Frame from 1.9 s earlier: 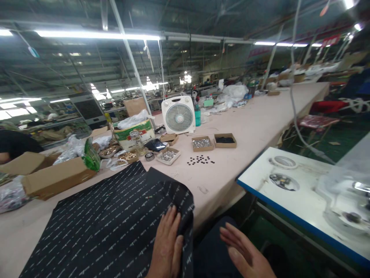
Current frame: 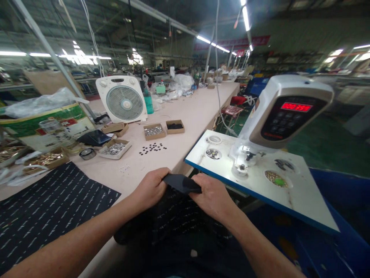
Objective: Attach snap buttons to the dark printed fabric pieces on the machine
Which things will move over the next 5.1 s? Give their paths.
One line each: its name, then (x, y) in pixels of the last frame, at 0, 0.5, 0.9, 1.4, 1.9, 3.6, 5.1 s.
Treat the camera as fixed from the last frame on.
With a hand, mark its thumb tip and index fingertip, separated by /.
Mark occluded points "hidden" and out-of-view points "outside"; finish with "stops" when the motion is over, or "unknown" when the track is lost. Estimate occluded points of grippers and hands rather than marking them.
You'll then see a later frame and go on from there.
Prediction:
dark printed fabric piece: (176, 212) (177, 222) (171, 228) (165, 231) (175, 230) hidden (184, 250)
left hand: (166, 179)/(173, 182) (169, 190)/(170, 193) (175, 194)/(177, 199) (171, 215)/(173, 209) (170, 209)/(176, 203) unknown
right hand: (189, 187)/(194, 193) (192, 192)/(189, 195) (187, 196)/(186, 198) (179, 199)/(178, 200) (180, 195)/(182, 198) (151, 157)/(151, 159) (195, 236)/(193, 220)

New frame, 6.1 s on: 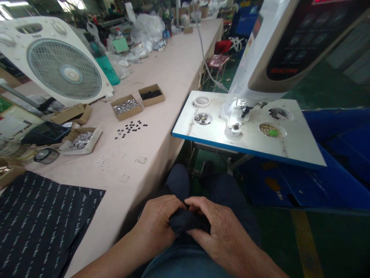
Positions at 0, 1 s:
dark printed fabric piece: (186, 222) (184, 237)
left hand: (177, 220)/(184, 218) (188, 232)/(181, 230)
right hand: (191, 229)/(183, 206) (195, 222)/(188, 203)

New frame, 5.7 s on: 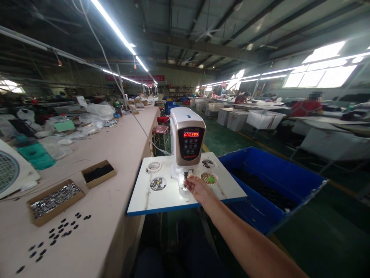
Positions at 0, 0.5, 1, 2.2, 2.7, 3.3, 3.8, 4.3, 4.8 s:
dark printed fabric piece: hidden hidden (194, 267) (191, 239) (190, 225) (193, 216) (193, 218) (190, 217) (189, 219)
right hand: (186, 179)/(190, 177) (187, 178)/(189, 175) (191, 200)/(190, 196) (193, 209)/(191, 209) (190, 198)/(190, 202) (189, 182)/(190, 187) (186, 181)/(188, 184) (187, 179)/(188, 181) (187, 179)/(189, 180)

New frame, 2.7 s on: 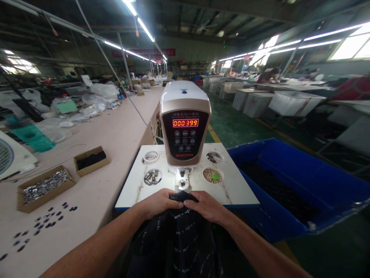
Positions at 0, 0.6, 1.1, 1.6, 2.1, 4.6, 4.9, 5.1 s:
dark printed fabric piece: (178, 238) (186, 223) (185, 224) (183, 222) (182, 222) hidden hidden hidden
left hand: (185, 207)/(186, 206) (185, 185)/(184, 186) (184, 182)/(181, 182) (183, 180)/(180, 183) (177, 177)/(176, 179) unknown
right hand: (184, 202)/(184, 206) (185, 181)/(187, 186) (183, 178)/(186, 182) (184, 175)/(187, 177) (186, 175)/(188, 176) unknown

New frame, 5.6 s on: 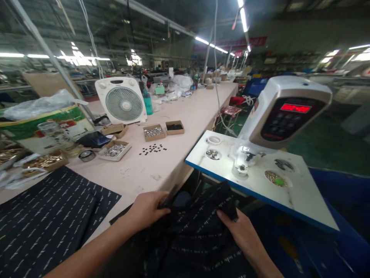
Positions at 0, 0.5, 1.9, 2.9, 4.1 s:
dark printed fabric piece: (194, 230) (192, 234) (189, 243) (190, 234) hidden
left hand: (167, 207)/(166, 191) (186, 202)/(191, 200) (194, 204)/(193, 212) (188, 218)/(190, 215) unknown
right hand: (219, 209)/(219, 202) (203, 204)/(197, 200) (200, 218)/(198, 215) (201, 213)/(201, 213) (167, 148)/(166, 150)

